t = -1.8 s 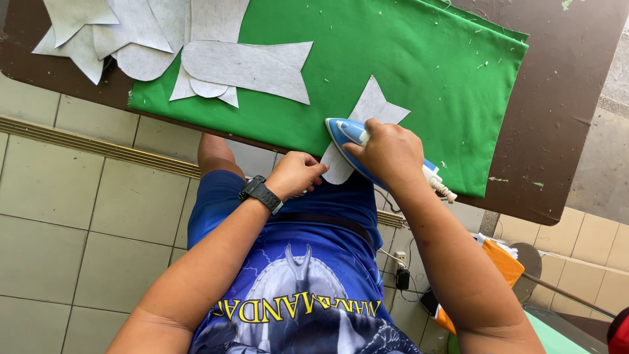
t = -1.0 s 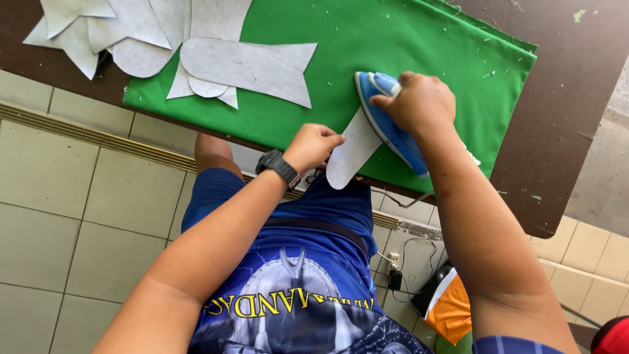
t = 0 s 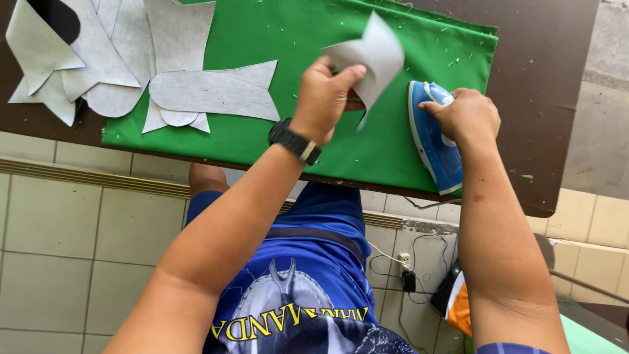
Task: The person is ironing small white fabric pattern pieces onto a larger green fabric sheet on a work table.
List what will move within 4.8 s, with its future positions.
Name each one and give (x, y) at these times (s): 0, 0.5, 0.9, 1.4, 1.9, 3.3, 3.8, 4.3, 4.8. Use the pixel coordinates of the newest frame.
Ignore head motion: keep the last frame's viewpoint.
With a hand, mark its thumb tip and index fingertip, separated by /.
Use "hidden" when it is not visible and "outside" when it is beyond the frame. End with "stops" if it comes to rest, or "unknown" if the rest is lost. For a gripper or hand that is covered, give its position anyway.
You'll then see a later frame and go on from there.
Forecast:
blue and white iron: (437, 133) (436, 136) (335, 171) (330, 142) (331, 108) (329, 101) (387, 106) (397, 118) (397, 118)
white notched fabric piece with black underside: (374, 61) (289, 131) (298, 137) (294, 138) (295, 136) (295, 133) (301, 133) (252, 161) (239, 151)
left hand: (363, 69)/(357, 61) (279, 167)/(279, 172) (304, 178)/(304, 184) (281, 174)/(288, 178) (276, 163)/(282, 167) (290, 149)/(291, 157) (297, 141)/(303, 136) (255, 173)/(262, 184) (227, 149)/(227, 137)
right hand: (421, 102)/(455, 96) (417, 106)/(454, 97) (312, 167)/(332, 145) (307, 136)/(328, 117) (302, 90)/(331, 81) (304, 83)/(334, 72) (362, 77)/(399, 70) (376, 87)/(413, 77) (375, 86)/(412, 79)

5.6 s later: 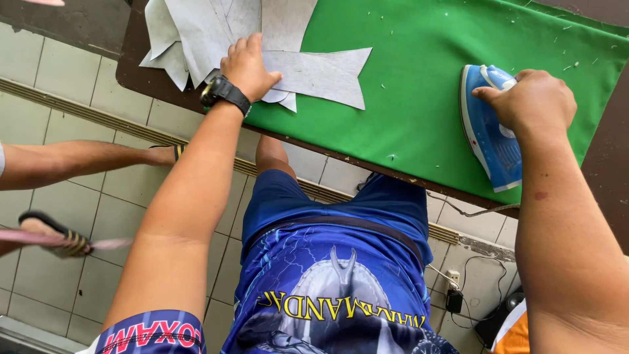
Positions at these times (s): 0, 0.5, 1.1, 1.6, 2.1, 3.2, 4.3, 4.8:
blue and white iron: (493, 125) (491, 125) (422, 158) (395, 132) (393, 94) (392, 93) (382, 124) (384, 96)
white notched fabric piece with rounded end: (307, 75) (346, 77) (372, 119) stops
left hand: (280, 74)/(259, 36) (307, 92)/(305, 92) (364, 163)/(365, 168) (365, 163)/(366, 170) (363, 157)/(360, 170) (363, 153)/(359, 170) (367, 159)/(359, 170) (366, 154)/(363, 166)
right hand: (473, 88)/(519, 84) (473, 88)/(517, 82) (396, 149)/(418, 127) (368, 126)/(390, 112) (369, 83)/(393, 63) (363, 77)/(391, 69) (356, 116)/(380, 102) (358, 83)/(386, 73)

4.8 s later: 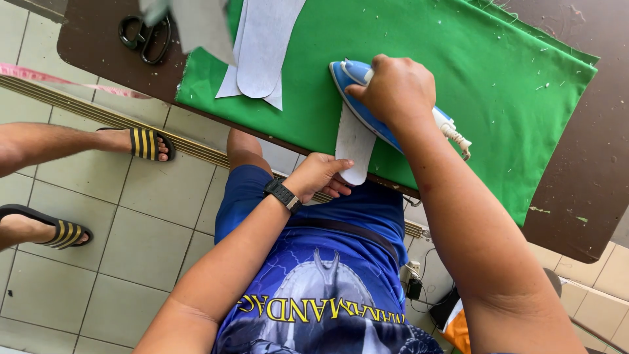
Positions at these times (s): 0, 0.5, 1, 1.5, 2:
blue and white iron: (375, 103) (402, 83) (489, 132) (470, 152) (422, 167)
white notched fabric piece with rounded end: (358, 130) (362, 126) (373, 84) (374, 123) (370, 122)
left hand: (352, 161)/(348, 172) (356, 105)/(353, 113) (353, 100)/(363, 108) (347, 176)/(340, 130) (361, 166)/(366, 154)
right hand: (349, 87)/(379, 80) (376, 55)/(409, 52) (479, 94)/(517, 95) (459, 122)/(489, 115) (406, 150)/(432, 130)

